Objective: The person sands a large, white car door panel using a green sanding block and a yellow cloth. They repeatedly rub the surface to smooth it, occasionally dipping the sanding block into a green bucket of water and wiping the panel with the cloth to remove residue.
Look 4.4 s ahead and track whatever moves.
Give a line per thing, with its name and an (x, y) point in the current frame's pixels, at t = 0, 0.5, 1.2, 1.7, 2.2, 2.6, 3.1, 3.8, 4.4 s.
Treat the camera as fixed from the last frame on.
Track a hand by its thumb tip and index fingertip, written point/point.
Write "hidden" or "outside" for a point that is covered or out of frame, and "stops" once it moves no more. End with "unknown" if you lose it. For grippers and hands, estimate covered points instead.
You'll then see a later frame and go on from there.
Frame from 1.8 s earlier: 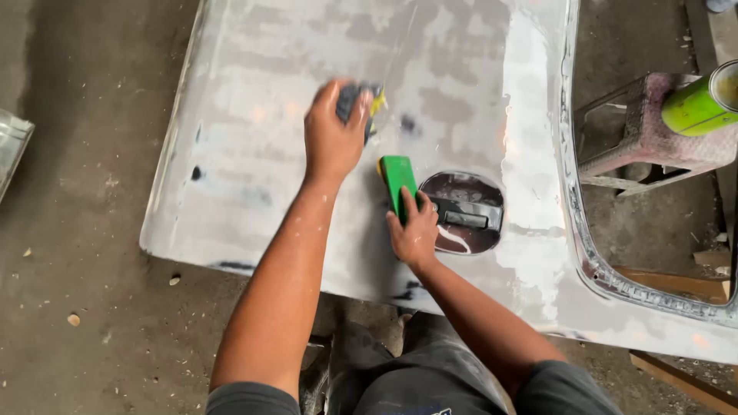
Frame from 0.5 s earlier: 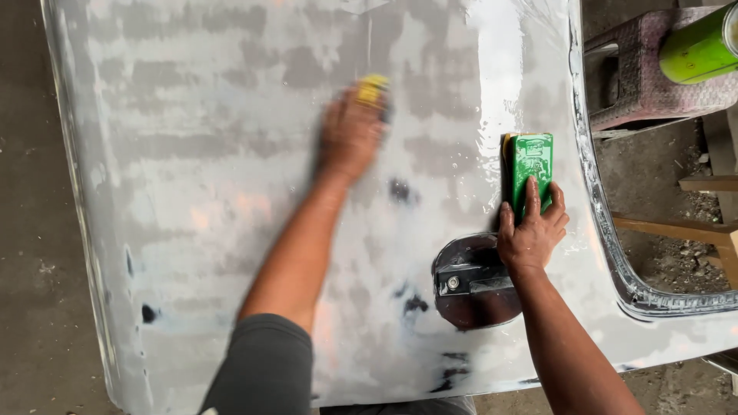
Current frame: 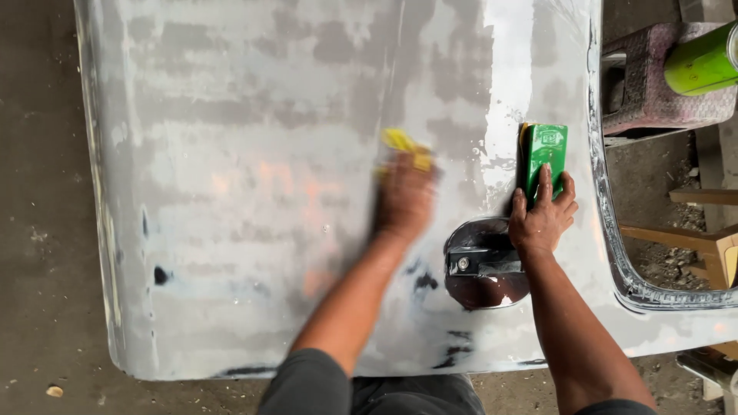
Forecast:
green sanding block: (544, 167) (542, 164) (400, 171) (398, 187) (409, 224) (471, 171) (507, 166) (560, 170) (587, 139)
yellow and gray cloth: (407, 158) (255, 224) (308, 255) (309, 252) (310, 256) (355, 227) (415, 171) stops
left hand: (429, 185)/(430, 156) (273, 225)/(249, 214) (329, 251)/(304, 242) (329, 252)/(304, 241) (330, 252)/(305, 243) (380, 225)/(359, 211) (439, 183)/(422, 154) stops
right hand: (516, 195)/(544, 165) (516, 193)/(543, 163) (422, 203)/(402, 175) (430, 209)/(401, 189) (429, 244)/(403, 227) (475, 216)/(475, 176) (504, 207)/(511, 170) (553, 211)/(562, 176) (566, 169)/(589, 141)

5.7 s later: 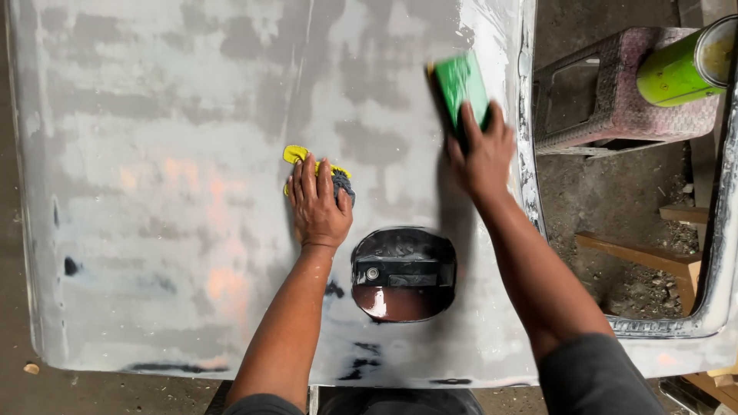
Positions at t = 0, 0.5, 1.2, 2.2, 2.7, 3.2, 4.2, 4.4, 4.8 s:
green sanding block: (464, 100) (474, 100) (499, 81) (474, 133) (478, 236) (500, 95) (477, 276) (482, 266) (492, 114)
yellow and gray cloth: (319, 178) (316, 176) (317, 177) (318, 174) (349, 156) (368, 146) stops
left hand: (342, 190)/(324, 158) (334, 186)/(313, 157) (335, 188)/(316, 158) (335, 187)/(316, 157) (366, 171)/(351, 137) (387, 164)/(375, 127) stops
right hand: (452, 144)/(464, 103) (459, 145)/(471, 105) (478, 115)/(500, 82) (469, 175)/(477, 140) (463, 272)/(480, 239) (478, 138)/(504, 97) (472, 325)/(482, 288) (477, 307)/(486, 272) (471, 158)/(495, 119)

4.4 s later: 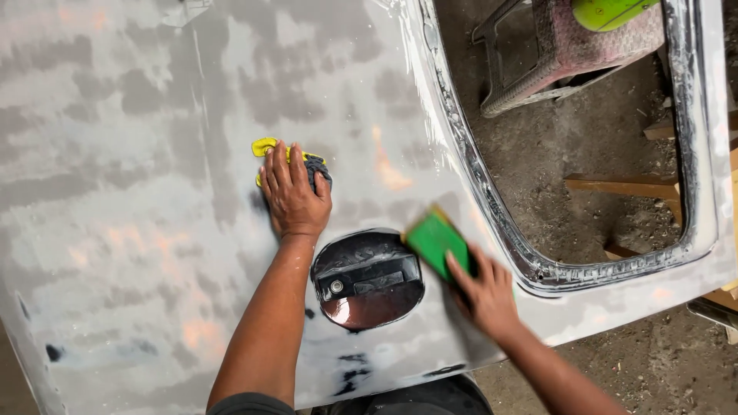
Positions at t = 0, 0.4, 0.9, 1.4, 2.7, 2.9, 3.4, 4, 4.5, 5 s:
green sanding block: (445, 251) (406, 99) (426, 152) (457, 246) (244, 250) (224, 359) (387, 342) (394, 346) (517, 336) outside
yellow and gray cloth: (294, 166) (291, 165) (292, 165) (293, 174) (218, 328) (188, 367) (216, 363) (256, 371) (485, 340) outside
left hand: (318, 175)/(293, 143) (317, 176)/(292, 144) (316, 177)/(291, 145) (316, 189)/(294, 155) (242, 336)/(210, 318) (210, 372)/(176, 360) (241, 362)/(212, 346) (278, 371)/(249, 360) (488, 342)/(479, 321) outside
right hand: (451, 293)/(448, 256) (401, 148)/(409, 103) (418, 192)/(429, 154) (452, 287)/(463, 253) (283, 279)/(247, 256) (253, 385)/(221, 363) (388, 385)/(390, 351) (412, 385)/(400, 357) (504, 359)/(517, 335) outside

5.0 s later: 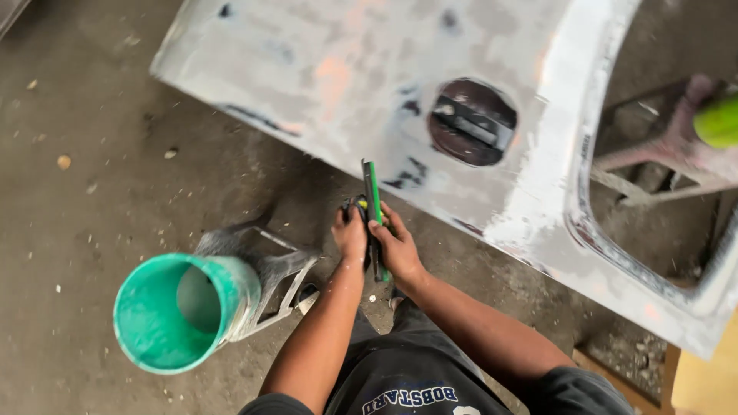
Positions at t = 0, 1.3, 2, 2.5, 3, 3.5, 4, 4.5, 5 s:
green sanding block: (374, 217) (165, 308) (132, 349) (131, 361) (121, 327) (153, 284) (234, 210) (293, 139) (300, 66)
yellow and gray cloth: (357, 209) (152, 308) (198, 293) (139, 322) (31, 377) (85, 281) (267, 119) (389, 74) (379, 44)
left hand: (354, 202)/(356, 205) (152, 307)/(158, 313) (129, 353)/(144, 338) (126, 366)/(147, 352) (106, 342)/(131, 320) (125, 280)/(156, 266) (227, 194)/(252, 207) (291, 127)/(302, 142) (304, 91)/(297, 52)
right hand: (376, 225)/(379, 205) (163, 299)/(168, 301) (202, 305)/(200, 291) (237, 321)/(234, 316) (51, 372)/(36, 360) (82, 269)/(100, 259) (267, 104)/(279, 96) (384, 110)/(392, 73) (357, 76)/(371, 46)

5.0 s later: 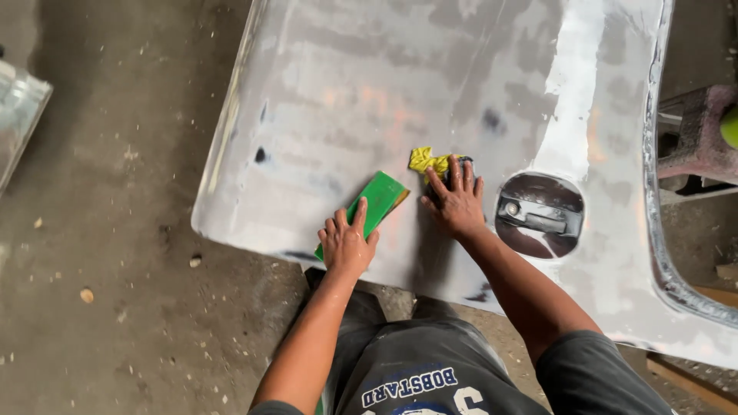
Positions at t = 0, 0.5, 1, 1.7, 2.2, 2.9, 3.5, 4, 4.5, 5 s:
green sanding block: (367, 210) (261, 161) (230, 143) (165, 106) (182, 80) outside outside outside outside outside
yellow and gray cloth: (438, 166) (376, 115) (282, 118) (250, 110) (244, 112) outside outside outside outside outside
left hand: (377, 233)/(361, 198) (267, 184)/(255, 151) (236, 155)/(223, 134) (157, 120)/(166, 97) (168, 94)/(186, 72) outside outside outside outside outside
right hand: (423, 201)/(429, 168) (344, 144)/(363, 120) (271, 148)/(271, 122) (224, 128)/(243, 112) (218, 126)/(239, 110) outside outside outside outside outside

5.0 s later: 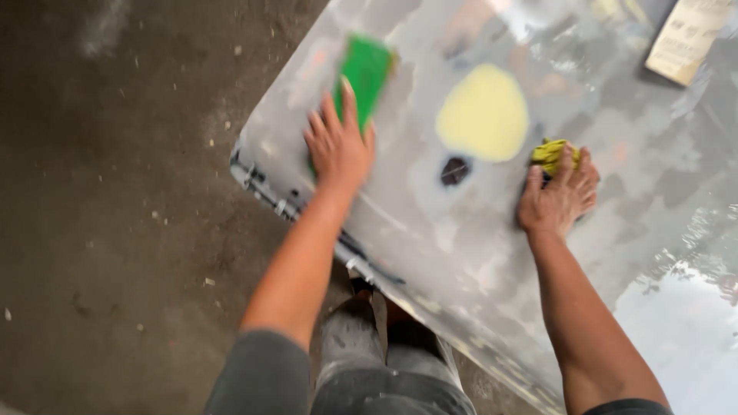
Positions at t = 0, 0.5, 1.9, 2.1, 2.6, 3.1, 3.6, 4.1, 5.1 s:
green sanding block: (355, 95) (313, 59) (359, 41) (422, 161) (402, 124) (338, 69) (347, 69) (408, 106) (448, 125)
yellow and gray cloth: (557, 160) (546, 152) (512, 117) (511, 115) (513, 117) (511, 118) (504, 128) (517, 127) (521, 130)
left hand: (367, 123)/(339, 80) (334, 84)/(296, 49) (371, 72)/(347, 24) (416, 187)/(415, 138) (406, 156)/(394, 110) (355, 105)/(323, 61) (357, 101)/(331, 56) (400, 144)/(400, 96) (438, 162)/(446, 112)
right hand: (530, 172)/(561, 151) (512, 161)/(539, 132) (481, 129)/(505, 97) (486, 130)/(506, 98) (488, 129)/(507, 98) (490, 135)/(515, 106) (485, 151)/(507, 122) (502, 143)/(527, 116) (504, 146)/(526, 121)

